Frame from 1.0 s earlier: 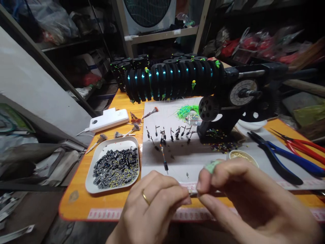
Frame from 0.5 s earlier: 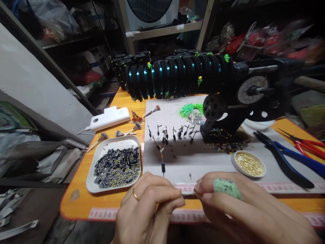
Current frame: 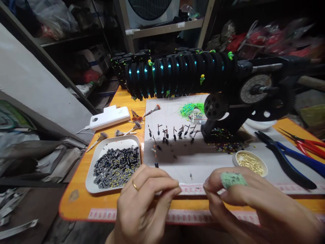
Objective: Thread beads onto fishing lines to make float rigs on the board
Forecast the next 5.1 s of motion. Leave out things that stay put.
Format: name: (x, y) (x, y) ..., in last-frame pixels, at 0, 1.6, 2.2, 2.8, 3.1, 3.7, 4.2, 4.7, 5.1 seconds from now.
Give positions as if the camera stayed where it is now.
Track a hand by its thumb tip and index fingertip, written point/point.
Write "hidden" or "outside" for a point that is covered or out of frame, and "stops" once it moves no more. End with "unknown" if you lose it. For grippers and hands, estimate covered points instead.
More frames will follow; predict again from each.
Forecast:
thin fishing line with small beads: (192, 186) (179, 191) (180, 195) (176, 199) (178, 198) (176, 188) (182, 196) (184, 197) (179, 199)
left hand: (169, 185)/(177, 187) (175, 185)/(180, 202) (172, 192)/(177, 204) (172, 189)/(171, 201) (172, 192)/(172, 205) (165, 190)/(172, 188) (169, 191)/(178, 199) (169, 196)/(181, 203) (178, 199)/(179, 207)

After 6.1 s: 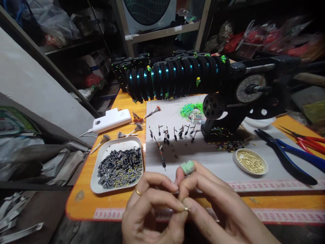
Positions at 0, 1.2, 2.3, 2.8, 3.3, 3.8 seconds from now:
thin fishing line with small beads: (186, 208) (194, 221) (185, 200) (170, 184) (164, 186) (160, 185)
left hand: (184, 205)/(183, 212) (194, 215)/(190, 239) (180, 204)/(188, 212) (154, 190)/(164, 183) (150, 184)/(153, 187) (148, 182)/(152, 187)
right hand: (185, 194)/(184, 205) (181, 210)/(187, 221) unknown

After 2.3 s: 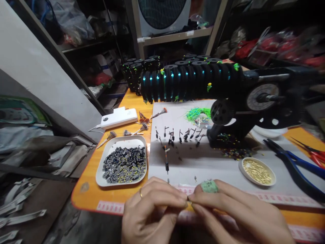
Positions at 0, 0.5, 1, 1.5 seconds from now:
thin fishing line with small beads: (188, 201) (173, 184) (166, 187) (163, 184)
left hand: (183, 204)/(191, 212) (158, 188)/(168, 183) (153, 183)/(156, 186) (151, 181)/(155, 186)

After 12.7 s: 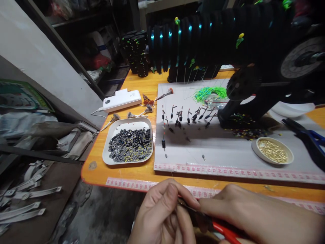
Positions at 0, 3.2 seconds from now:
thin fishing line with small beads: (181, 201) (193, 127)
left hand: (171, 180)/(195, 208) (163, 144)/(173, 137)
right hand: outside/(189, 231) (186, 129)/(174, 147)

